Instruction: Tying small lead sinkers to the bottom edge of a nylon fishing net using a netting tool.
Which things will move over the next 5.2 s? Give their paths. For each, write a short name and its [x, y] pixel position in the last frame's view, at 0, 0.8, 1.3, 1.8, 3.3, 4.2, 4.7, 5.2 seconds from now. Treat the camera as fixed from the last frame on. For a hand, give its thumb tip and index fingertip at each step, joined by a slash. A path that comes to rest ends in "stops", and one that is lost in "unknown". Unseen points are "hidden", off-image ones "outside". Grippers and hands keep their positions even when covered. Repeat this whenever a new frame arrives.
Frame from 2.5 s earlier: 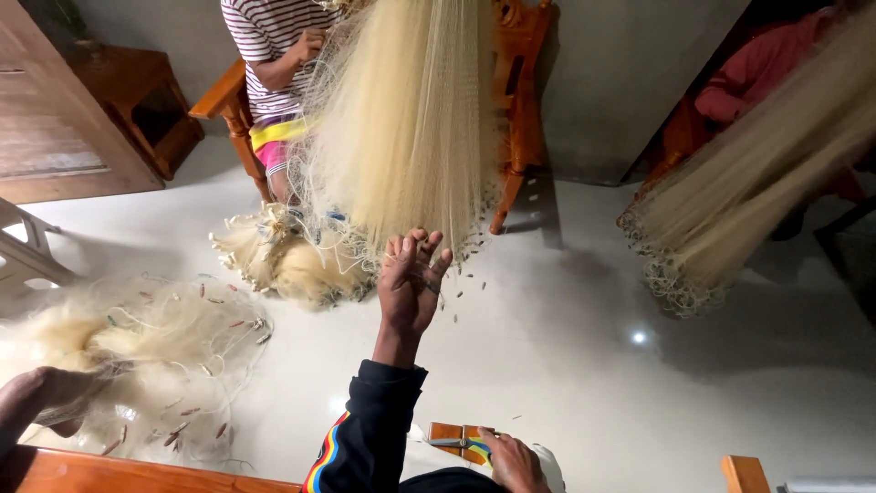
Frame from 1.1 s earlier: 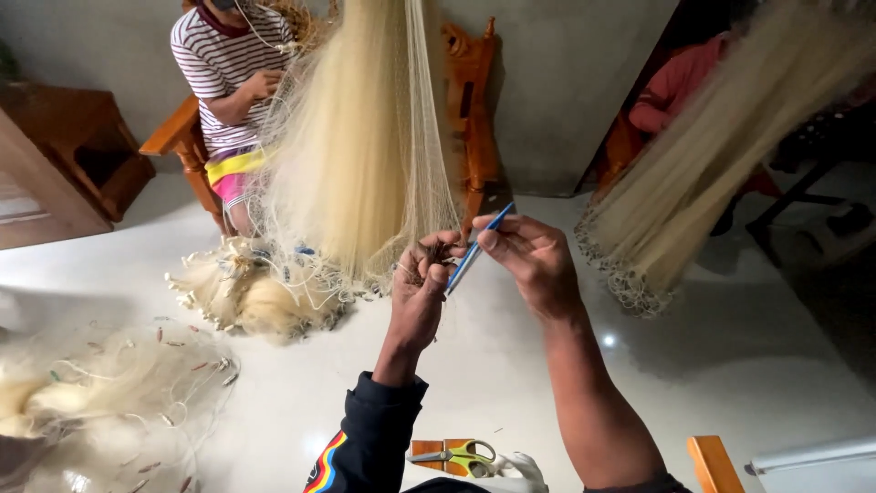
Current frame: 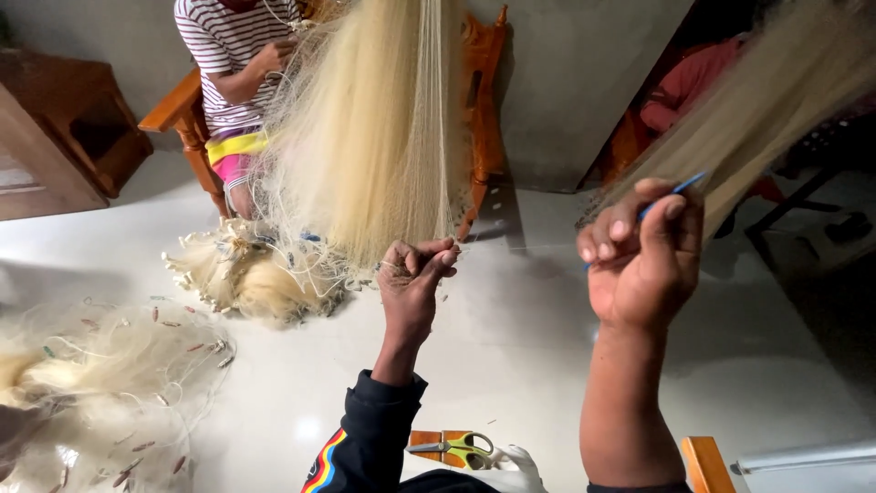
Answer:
blue netting needle: [654, 207] [700, 220] [521, 245] [494, 237] [486, 232] [469, 231] [455, 246] [460, 241]
right hand: [684, 202]/[653, 188] [727, 208]/[702, 206] [487, 259]/[493, 230] [465, 245]/[466, 246] [459, 248]/[460, 252] [480, 228]/[458, 235] [461, 236]/[465, 248] [442, 254]/[434, 246]

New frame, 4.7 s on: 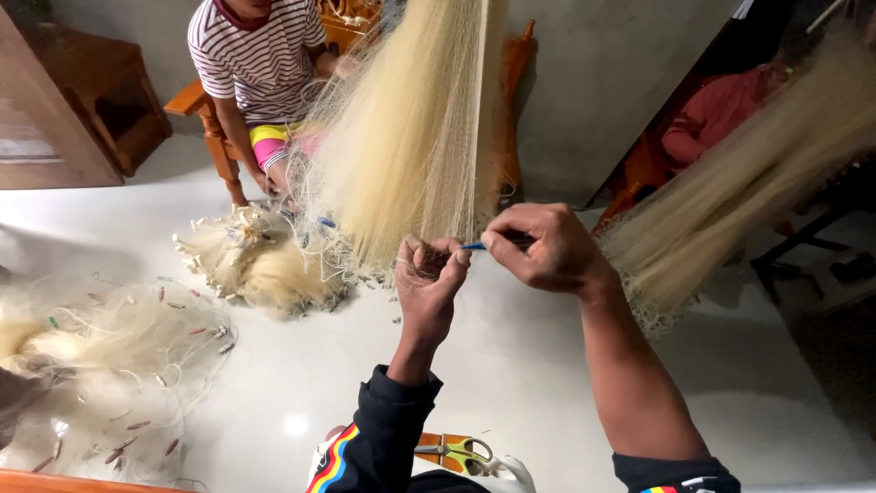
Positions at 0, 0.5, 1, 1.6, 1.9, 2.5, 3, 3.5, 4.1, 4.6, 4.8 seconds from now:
blue netting needle: [482, 246] [489, 242] [488, 245] [487, 249] [494, 258] [609, 296] [520, 323] [503, 316] [493, 282] [466, 252] [465, 248]
left hand: [466, 252]/[427, 266] [488, 255]/[450, 257] [479, 249]/[447, 260] [481, 250]/[446, 263] [476, 248]/[445, 261] [474, 256]/[438, 271] [470, 261]/[433, 273] [469, 261]/[435, 277] [459, 275]/[425, 268] [439, 265]/[415, 274] [443, 264]/[416, 276]
right hand: [489, 237]/[492, 249] [470, 253]/[462, 245] [475, 355]/[464, 329] [497, 253]/[489, 236] [502, 262]/[503, 252] [600, 303]/[592, 284] [499, 319]/[490, 338] [490, 308]/[498, 343] [503, 281]/[491, 279] [476, 244]/[476, 247] [476, 244]/[478, 247]

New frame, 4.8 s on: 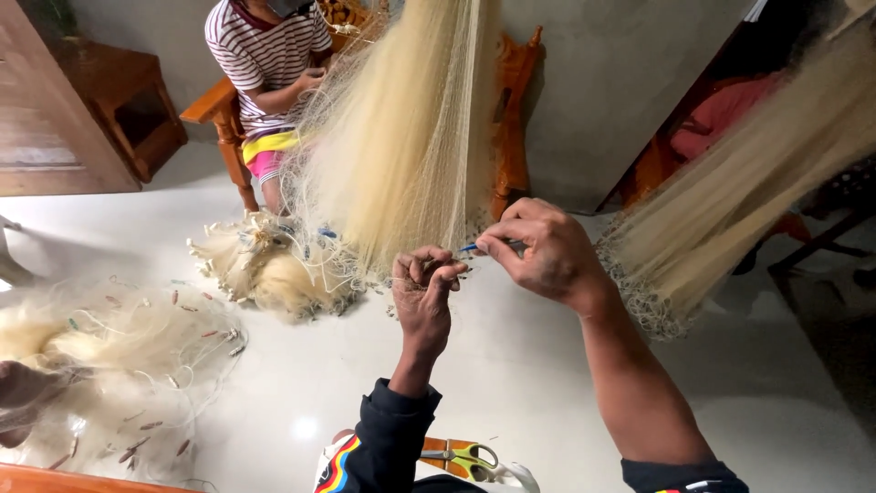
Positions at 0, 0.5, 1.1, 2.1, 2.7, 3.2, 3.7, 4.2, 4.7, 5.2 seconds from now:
blue netting needle: [475, 246] [472, 256] [629, 306] [559, 338] [479, 250] [477, 256] [541, 334] [514, 323] [516, 336] [536, 340]
cream nylon fishing net with sinkers: [408, 148] [410, 146] [413, 144] [420, 148] [410, 154] [412, 153] [418, 154] [426, 152] stops
left hand: [454, 263]/[427, 274] [423, 267]/[443, 262] [451, 275]/[450, 270] [467, 252]/[432, 271] [436, 260]/[432, 279] [425, 250]/[461, 262] [422, 265]/[453, 279] [472, 271]/[443, 291] stops
right hand: [486, 242]/[488, 246] [468, 270]/[471, 239] [639, 313]/[616, 293] [522, 332]/[509, 329] [484, 247]/[487, 244] [474, 256]/[479, 232] [524, 364]/[536, 333] [494, 329]/[486, 326] [502, 343]/[489, 340] [518, 353]/[501, 341]

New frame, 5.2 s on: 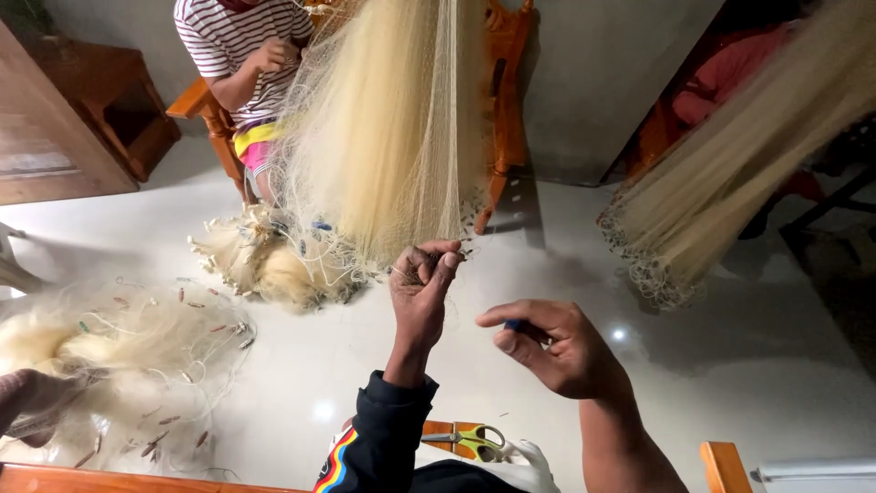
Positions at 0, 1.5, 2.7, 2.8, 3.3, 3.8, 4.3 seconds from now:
blue netting needle: [517, 326] [460, 223] [481, 252] [484, 256] [465, 245] [481, 229] [496, 299]
left hand: [454, 256]/[427, 281] [430, 236]/[420, 263] [440, 240]/[443, 255] [428, 238]/[438, 256] [426, 239]/[432, 264] [439, 242]/[444, 263] [432, 249]/[415, 286]
right hand: [498, 340]/[482, 328] [470, 221]/[464, 229] [500, 342]/[486, 347] [489, 263]/[481, 254] [473, 245]/[468, 246] [464, 227]/[463, 218] [481, 300]/[477, 297]

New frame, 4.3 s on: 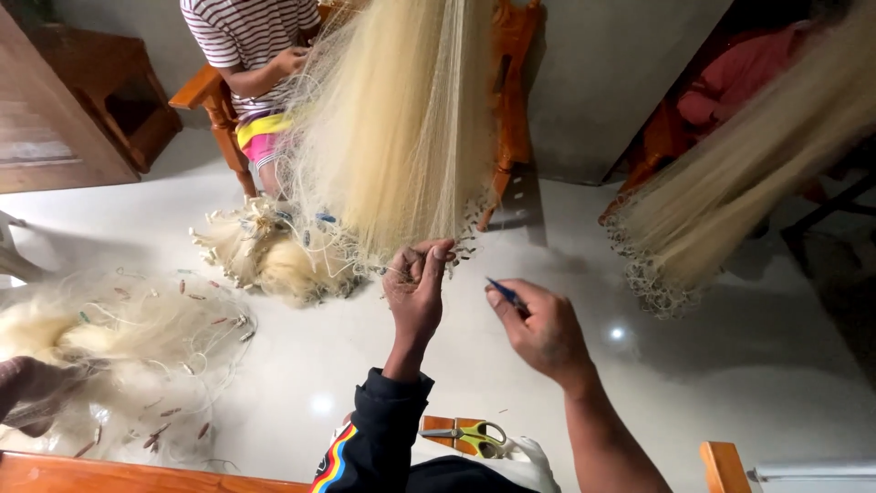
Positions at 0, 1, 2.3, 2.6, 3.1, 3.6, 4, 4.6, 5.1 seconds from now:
blue netting needle: [506, 294] [504, 337] [539, 291] [539, 285] [503, 274] [459, 232] [453, 236] [626, 175] [516, 255]
cream nylon fishing net with sinkers: [404, 134] [410, 139] [427, 106] [451, 82] [418, 109] [398, 119] [391, 124] [385, 114] [391, 109]
left hand: [442, 243]/[424, 280] [442, 252]/[424, 287] [432, 220]/[445, 228] [446, 216]/[442, 221] [452, 232]/[437, 246] [424, 232]/[419, 251] [423, 234]/[430, 249] [418, 220]/[424, 233] [443, 226]/[424, 233]
right hand: [492, 296]/[487, 293] [476, 332]/[461, 331] [517, 288]/[504, 280] [520, 282]/[510, 273] [506, 274]/[502, 281] [466, 221]/[480, 228] [448, 238]/[443, 212] [639, 178]/[646, 152] [504, 263]/[503, 265]

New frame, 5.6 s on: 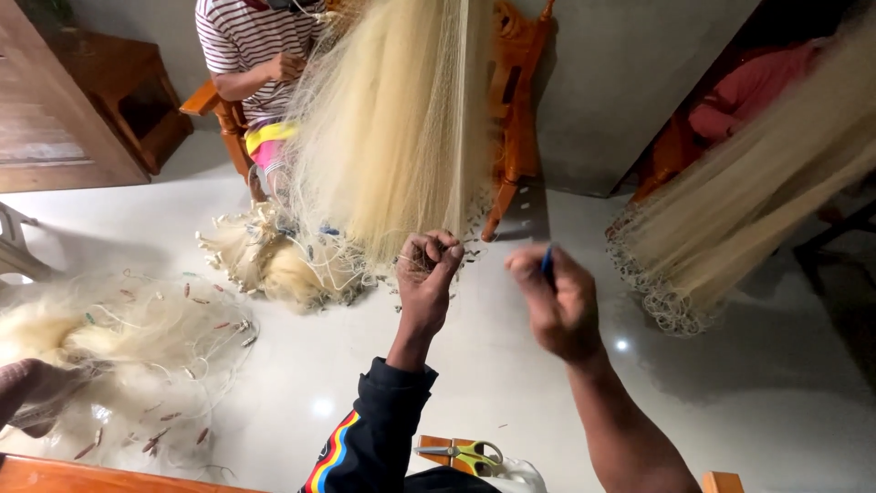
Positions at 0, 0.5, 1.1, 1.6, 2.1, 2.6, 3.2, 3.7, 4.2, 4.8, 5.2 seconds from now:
blue netting needle: [547, 267] [482, 288] [454, 232] [454, 240] [519, 298] [525, 307] [509, 345] [550, 321] [561, 307] [675, 374] [578, 378]
cream nylon fishing net with sinkers: [407, 137] [402, 143] [382, 137] [385, 137] [387, 145] [401, 145] [385, 149] [400, 144] [408, 136] [412, 138] [421, 141]
left hand: [463, 249]/[438, 259] [451, 250]/[429, 265] [414, 238]/[435, 252] [420, 234]/[435, 250] [442, 238]/[462, 249] [437, 246]/[442, 262] [461, 247]/[457, 259] [426, 249]/[436, 243] [465, 275]/[443, 262] [467, 259]/[438, 260] [442, 282]/[433, 267]
right hand: [517, 265]/[508, 267] [479, 301]/[469, 293] [474, 219]/[463, 226] [460, 235]/[459, 227] [507, 324]/[507, 303] [502, 318]/[501, 303] [481, 341]/[473, 342] [552, 320]/[526, 309] [557, 317]/[562, 299] [695, 387]/[695, 373] [586, 378]/[580, 359]

